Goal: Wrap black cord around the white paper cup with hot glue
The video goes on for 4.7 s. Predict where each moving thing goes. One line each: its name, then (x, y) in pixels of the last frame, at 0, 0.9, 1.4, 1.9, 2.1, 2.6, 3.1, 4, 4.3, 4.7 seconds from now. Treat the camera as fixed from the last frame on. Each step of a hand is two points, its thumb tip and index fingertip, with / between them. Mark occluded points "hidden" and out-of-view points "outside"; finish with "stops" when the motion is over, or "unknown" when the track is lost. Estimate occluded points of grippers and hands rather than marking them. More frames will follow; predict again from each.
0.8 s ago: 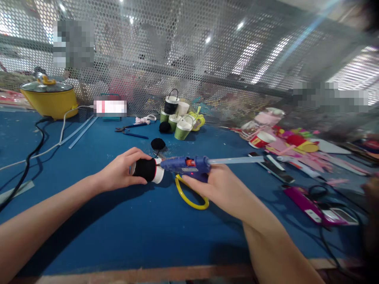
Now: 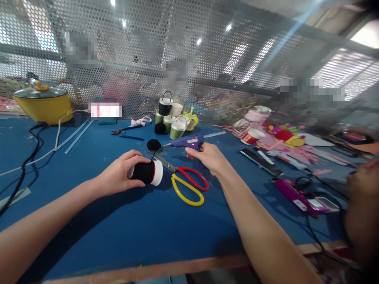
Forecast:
white paper cup wrapped in black cord: (147, 173) (155, 183) (154, 187) (156, 187) (157, 186) (157, 183) (151, 178) (153, 181) (150, 175) (149, 174)
blue hot glue gun: (189, 143) (191, 155) stops
ball of black cord: (154, 145) (154, 145) (154, 145) (154, 145) (154, 145) (154, 145) (154, 145) (151, 135) (149, 125) (149, 125)
left hand: (144, 181)/(150, 163) (150, 192)/(159, 171) (151, 195)/(155, 174) (153, 200)/(159, 175) (153, 198)/(159, 174) (152, 194)/(160, 175) (155, 182)/(151, 166) (154, 190)/(159, 170) (152, 183)/(155, 165) (152, 183)/(154, 164)
right hand: (185, 149)/(189, 153) (155, 157)/(156, 161) (163, 152)/(165, 160) (157, 159)/(162, 167) (155, 162)/(162, 169) (154, 163)/(163, 168) (156, 159)/(159, 165) (146, 133)/(146, 134) (155, 122)/(153, 130) (175, 144)/(177, 148)

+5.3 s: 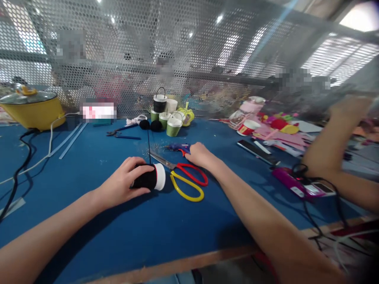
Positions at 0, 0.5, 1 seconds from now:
white paper cup wrapped in black cord: (149, 177) (146, 176) (143, 172)
blue hot glue gun: (182, 149) (187, 136) (183, 158)
left hand: (148, 187)/(153, 170) (142, 185)/(150, 170) (137, 181)/(147, 165)
right hand: (185, 154)/(187, 154) (188, 149)/(189, 147) (177, 168)/(187, 177)

